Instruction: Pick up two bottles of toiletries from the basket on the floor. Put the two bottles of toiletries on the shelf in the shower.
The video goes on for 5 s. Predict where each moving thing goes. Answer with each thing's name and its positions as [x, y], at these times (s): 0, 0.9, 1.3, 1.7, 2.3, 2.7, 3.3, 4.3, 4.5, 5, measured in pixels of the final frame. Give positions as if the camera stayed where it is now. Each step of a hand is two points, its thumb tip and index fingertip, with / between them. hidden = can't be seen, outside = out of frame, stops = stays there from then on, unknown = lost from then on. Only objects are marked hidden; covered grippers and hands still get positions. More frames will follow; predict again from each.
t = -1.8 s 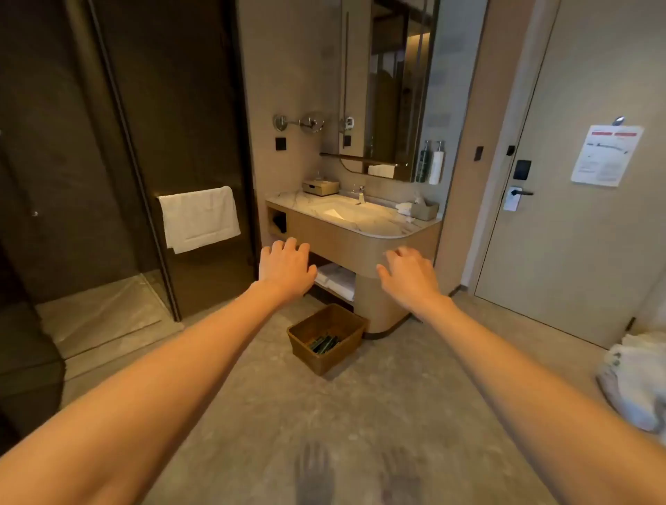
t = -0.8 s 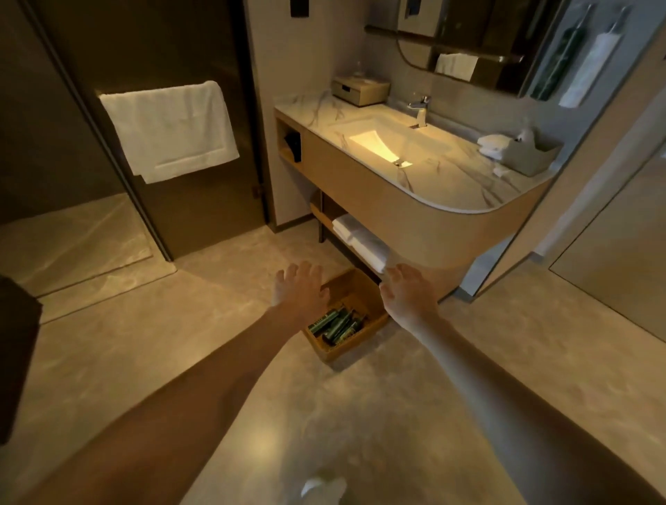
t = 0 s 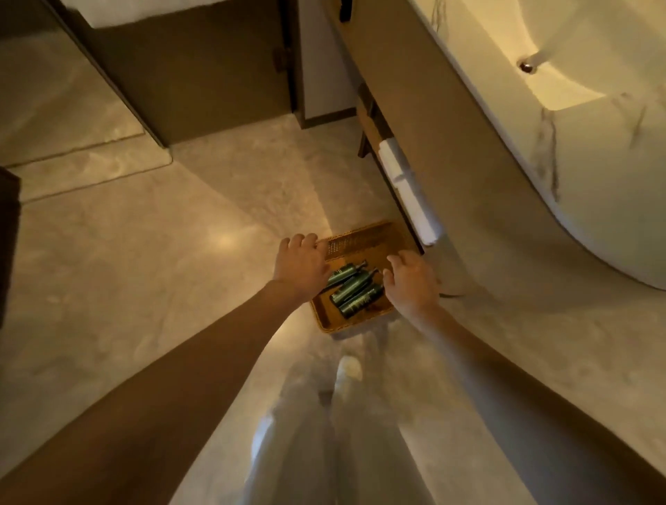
dark green pump bottle: [340, 276] [340, 276] [339, 274] [339, 267] [321, 251] [279, 210] outside outside outside outside
dark green pump bottle: [351, 288] [351, 288] [348, 288] [349, 285] [356, 266] [358, 217] [132, 91] outside outside outside
left hand: [328, 262]/[322, 242] [335, 281]/[333, 266] [340, 284]/[336, 271] [340, 278]/[335, 263] [326, 260]/[317, 241] [295, 221]/[266, 197] outside outside outside outside
right hand: [388, 266]/[391, 257] [352, 282]/[358, 275] [351, 279]/[368, 271] [344, 276]/[356, 283] [345, 265]/[359, 254] [340, 223]/[358, 196] [95, 108]/[113, 42] outside outside outside

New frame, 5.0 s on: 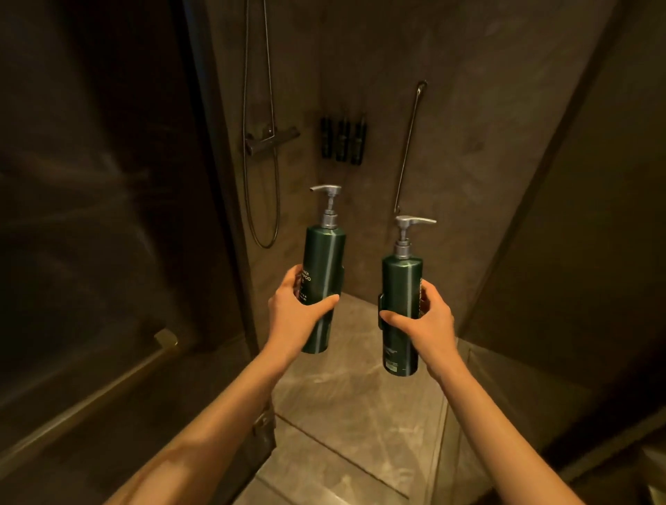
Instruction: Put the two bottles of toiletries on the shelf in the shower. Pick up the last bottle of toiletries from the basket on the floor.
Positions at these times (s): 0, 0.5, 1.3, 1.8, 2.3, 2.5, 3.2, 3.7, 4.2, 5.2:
dark green pump bottle: [321, 284] [329, 181] [286, 110] [250, 87] [191, 59] [165, 68] [141, 82] [138, 81] [141, 79] [199, 114]
dark green pump bottle: [401, 311] [384, 193] [320, 120] [269, 103] [215, 76] [201, 79] [185, 82] [175, 82] [176, 80] [208, 101]
left hand: [338, 297]/[310, 263] [343, 187]/[325, 174] [298, 114]/[282, 97] [269, 87]/[247, 71] [217, 62]/[189, 37] [192, 70]/[161, 47] [168, 81]/[136, 61] [167, 84]/[132, 62] [168, 83]/[134, 60] [302, 228]/[294, 235]
right hand: [380, 316]/[406, 279] [371, 193]/[386, 172] [313, 117]/[321, 100] [277, 101]/[271, 81] [236, 68]/[223, 46] [221, 72]/[209, 49] [200, 73]/[189, 50] [192, 71]/[183, 49] [193, 66]/[185, 47] [283, 205]/[276, 210]

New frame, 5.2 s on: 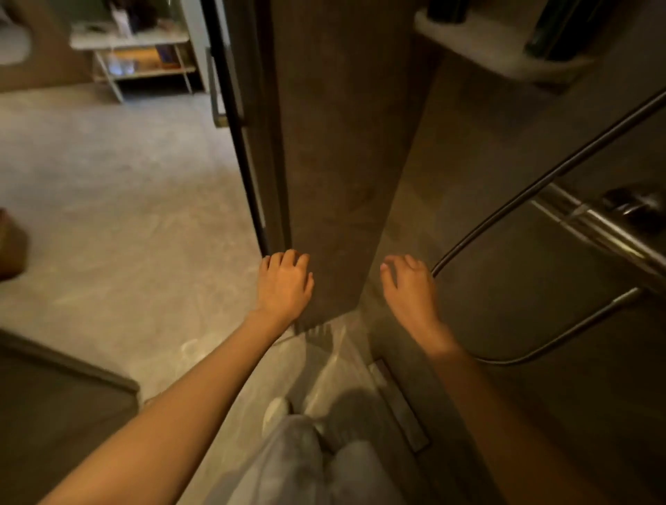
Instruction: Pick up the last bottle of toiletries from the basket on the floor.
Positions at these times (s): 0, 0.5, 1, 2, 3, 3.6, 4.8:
left hand: [311, 274]/[306, 260] [203, 329]/[197, 315] [99, 297]/[93, 288] [24, 171]/[19, 173] outside outside outside
right hand: [387, 267]/[388, 261] [258, 309]/[261, 301] [157, 273]/[163, 267] [71, 152]/[74, 152] outside outside outside

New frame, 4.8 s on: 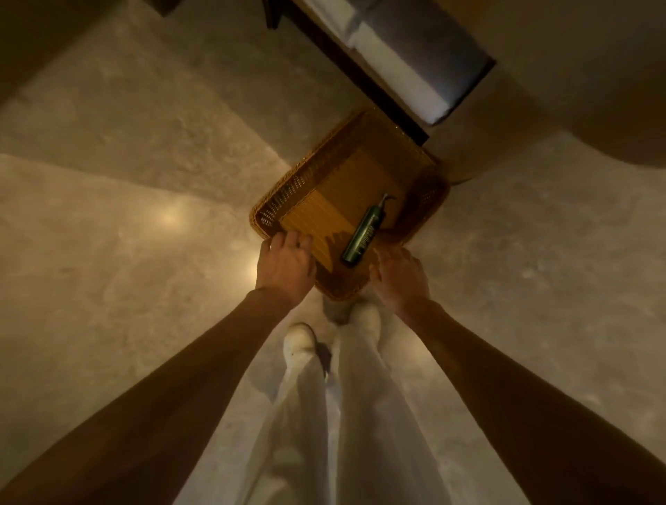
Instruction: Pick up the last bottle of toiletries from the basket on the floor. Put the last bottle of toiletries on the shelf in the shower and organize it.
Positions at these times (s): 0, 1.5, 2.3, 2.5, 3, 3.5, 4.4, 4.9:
dark green pump bottle: [363, 235] [341, 218] hidden hidden hidden hidden hidden hidden
left hand: [313, 260]/[307, 237] [318, 221]/[311, 217] unknown
right hand: [372, 263]/[377, 246] [329, 221]/[348, 204] unknown

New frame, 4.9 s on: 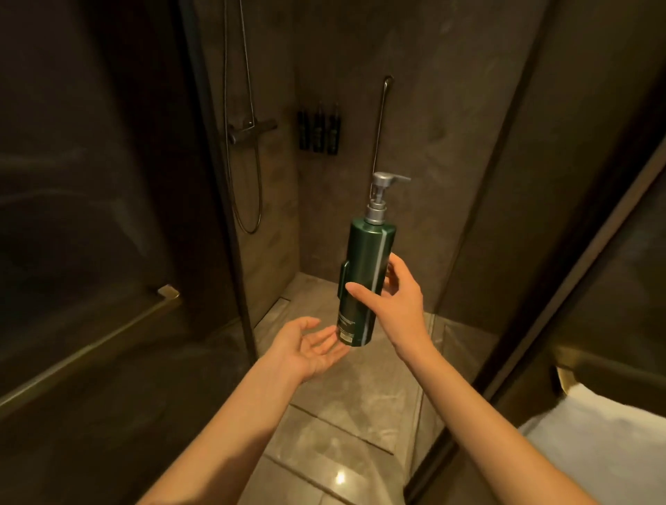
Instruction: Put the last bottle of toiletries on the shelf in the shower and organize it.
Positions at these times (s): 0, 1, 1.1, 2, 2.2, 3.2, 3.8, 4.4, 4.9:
dark green pump bottle: hidden hidden hidden [148, 66] [148, 66] [148, 66] [148, 66] [138, 67] [129, 67]
dark green pump bottle: [364, 279] [344, 143] [338, 136] [260, 95] [246, 82] [166, 68] [178, 62] [164, 66] [156, 67]
left hand: [325, 326]/[340, 333] [327, 178]/[332, 180] [322, 170]/[326, 173] [258, 125]/[260, 122] [247, 116]/[246, 115] [172, 94]/[154, 85] [172, 91]/[145, 77] [154, 82]/[124, 59] [145, 81]/[111, 58]
right hand: [346, 288]/[371, 253] [336, 147]/[345, 136] [331, 140]/[339, 129] [258, 100]/[251, 88] [246, 86]/[235, 71] [163, 66]/[155, 48] [178, 63]/[175, 44] [169, 87]/[169, 65] [162, 87]/[161, 67]

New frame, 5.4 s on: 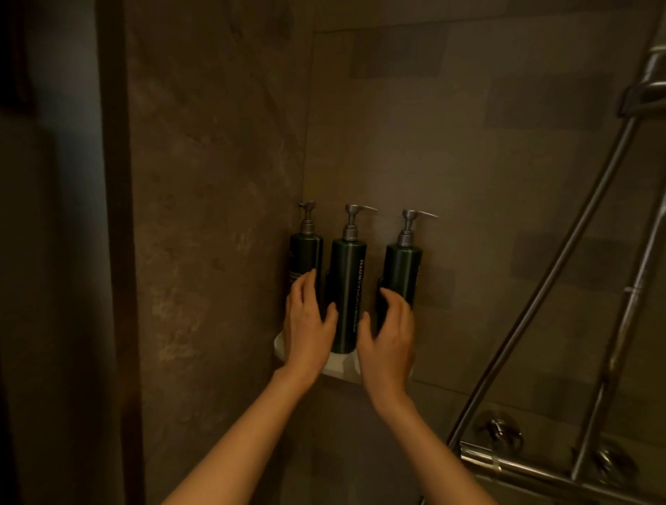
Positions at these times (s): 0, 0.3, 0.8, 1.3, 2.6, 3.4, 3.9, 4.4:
left hand: [333, 301]/[312, 266] [358, 304]/[324, 265] [369, 307]/[336, 270] [369, 304]/[336, 268] stops
right hand: [367, 312]/[383, 287] [390, 304]/[427, 276] [384, 306]/[409, 284] [381, 312]/[403, 295] [381, 325]/[405, 300] stops

